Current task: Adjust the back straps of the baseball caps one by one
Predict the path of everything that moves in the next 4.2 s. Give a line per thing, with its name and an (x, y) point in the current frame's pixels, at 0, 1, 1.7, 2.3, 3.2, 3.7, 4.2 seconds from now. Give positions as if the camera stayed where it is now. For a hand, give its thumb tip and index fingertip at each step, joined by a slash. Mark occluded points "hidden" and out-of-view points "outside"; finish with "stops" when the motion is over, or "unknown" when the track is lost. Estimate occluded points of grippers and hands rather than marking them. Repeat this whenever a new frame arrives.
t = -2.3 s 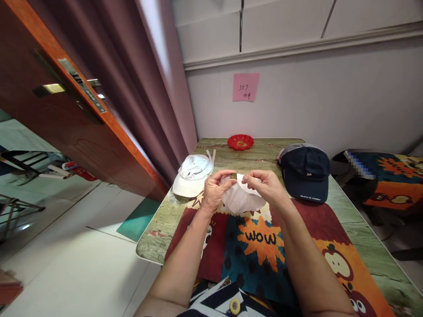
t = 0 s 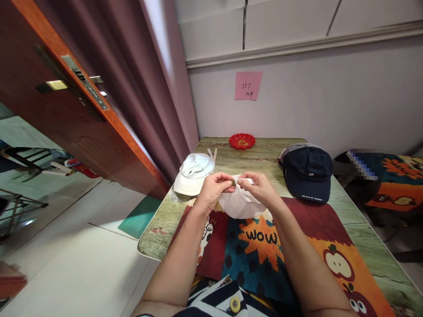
left hand: (236, 183)/(232, 180) (235, 185)/(233, 181) (235, 188)/(235, 185) (234, 189)/(234, 186) (237, 188)/(237, 181) (233, 190)/(229, 192) (227, 199)/(222, 198)
right hand: (238, 182)/(239, 186) (246, 179)/(246, 183) (241, 190)/(243, 192) (243, 193)/(247, 195) (240, 191)/(242, 195) (245, 202)/(246, 199) (247, 198)/(251, 199)

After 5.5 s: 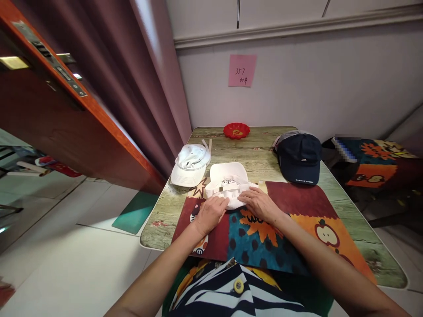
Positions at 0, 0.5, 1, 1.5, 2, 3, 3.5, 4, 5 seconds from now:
white CK baseball cap: (229, 186) (239, 201) (236, 195) (242, 184) (276, 187) (302, 150) (296, 151) stops
white cap with small navy logo: (190, 164) (190, 164) (190, 164) (190, 164) (190, 164) (190, 164) (190, 164) (190, 164) (190, 154)
left hand: (224, 208)/(230, 204) (217, 168)/(217, 168) (214, 161)/(221, 159) (218, 157)/(228, 159) (250, 171)/(252, 167) (247, 184)/(246, 187) (245, 188)/(247, 190) (237, 179)/(235, 175) (186, 140)/(184, 140)
right hand: (245, 202)/(237, 202) (246, 158)/(251, 167) (251, 153)/(241, 156) (264, 166)/(256, 162) (292, 164)/(289, 162) (290, 147)/(317, 134) (292, 139)/(304, 128) (267, 150)/(277, 138) (231, 157)/(230, 156)

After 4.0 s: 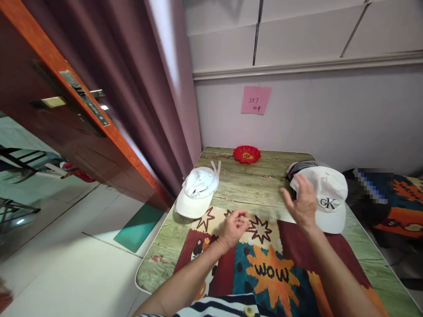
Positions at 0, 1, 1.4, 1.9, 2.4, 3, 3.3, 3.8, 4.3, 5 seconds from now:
white cap with small navy logo: (197, 191) (200, 189) (221, 213) (251, 214) (249, 219) (242, 217) (244, 219) (239, 214) stops
left hand: (248, 219)/(246, 212) (197, 173)/(196, 173) (213, 197)/(212, 193) (236, 191)/(243, 195) (245, 203)/(243, 198) (244, 201)/(240, 199) (247, 206)/(245, 196) (232, 196)/(229, 189) (233, 200)/(230, 192) (236, 209)/(235, 198)
right hand: (283, 190)/(295, 177) (243, 198)/(242, 192) (247, 181)/(240, 179) (264, 191)/(259, 181) (281, 198)/(277, 204) (247, 198)/(250, 204) (245, 198)/(247, 203) (251, 193)/(247, 201) (242, 197)/(239, 206) (243, 206)/(242, 215)

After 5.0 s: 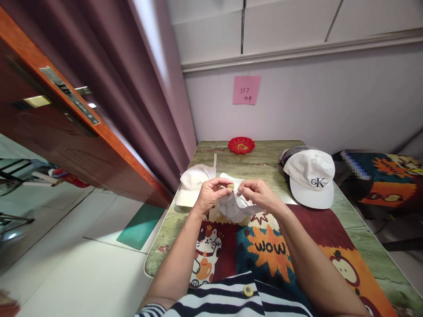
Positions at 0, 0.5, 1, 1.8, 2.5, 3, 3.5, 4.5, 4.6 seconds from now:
left hand: (233, 193)/(232, 184) (233, 192)/(230, 184) (234, 194)/(232, 187) (236, 194)/(235, 188) (239, 193)/(239, 194) (237, 191)/(237, 197) (231, 192)/(223, 199) (224, 221)/(228, 208) (227, 234)/(235, 219)
right hand: (239, 190)/(239, 198) (240, 190)/(245, 197) (238, 190)/(241, 196) (239, 190)/(241, 195) (240, 190)/(243, 195) (240, 190)/(244, 195) (254, 216)/(253, 216) (251, 221)/(248, 207) (250, 232)/(244, 216)

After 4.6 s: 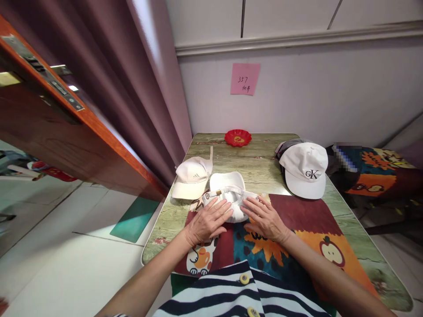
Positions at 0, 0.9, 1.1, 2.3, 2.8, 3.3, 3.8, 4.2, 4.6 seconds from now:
white cap with small navy logo: (229, 197) (238, 208) (245, 219) (313, 165) (306, 168) (307, 169) (310, 174) stops
cream baseball cap: (192, 177) (192, 177) (192, 177) (192, 177) (192, 177) (192, 177) (193, 178) (203, 185) (217, 191)
left hand: (225, 225)/(232, 210) (220, 181)/(224, 187) (223, 169)/(231, 174) (292, 146)/(288, 146) (272, 188)/(268, 189) (252, 197)/(252, 198) (201, 179)/(189, 171) (196, 177)/(189, 180) (200, 178)/(202, 181)
right hand: (247, 222)/(241, 207) (254, 179)/(256, 190) (267, 176)/(255, 182) (342, 141)/(338, 143) (309, 151)/(331, 139) (296, 151)/(313, 140) (245, 184)/(242, 186) (241, 186)/(240, 186) (240, 185)/(234, 188)

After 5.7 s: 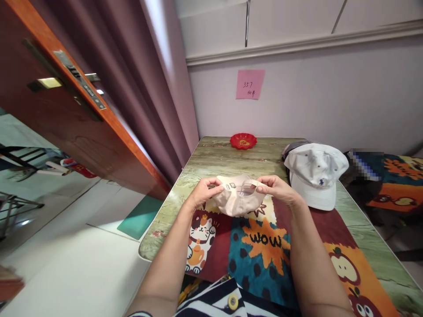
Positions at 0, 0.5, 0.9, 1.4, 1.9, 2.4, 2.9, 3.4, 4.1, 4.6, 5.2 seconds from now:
left hand: (225, 188)/(223, 191) (232, 191)/(230, 193) (239, 188)/(235, 182) (242, 186)/(237, 186) (237, 182)/(237, 185) (238, 184)/(243, 182) (234, 183)/(234, 178) (233, 185)/(238, 180) (236, 189)/(242, 187) (233, 188)/(238, 186) (238, 194)/(242, 190)
right hand: (257, 190)/(255, 193) (258, 185)/(258, 187) (267, 177)/(267, 177) (243, 186)/(244, 187) (241, 181)/(244, 187) (239, 181)/(241, 184) (256, 176)/(255, 187) (251, 179)/(253, 191) (246, 186)/(248, 195) unknown

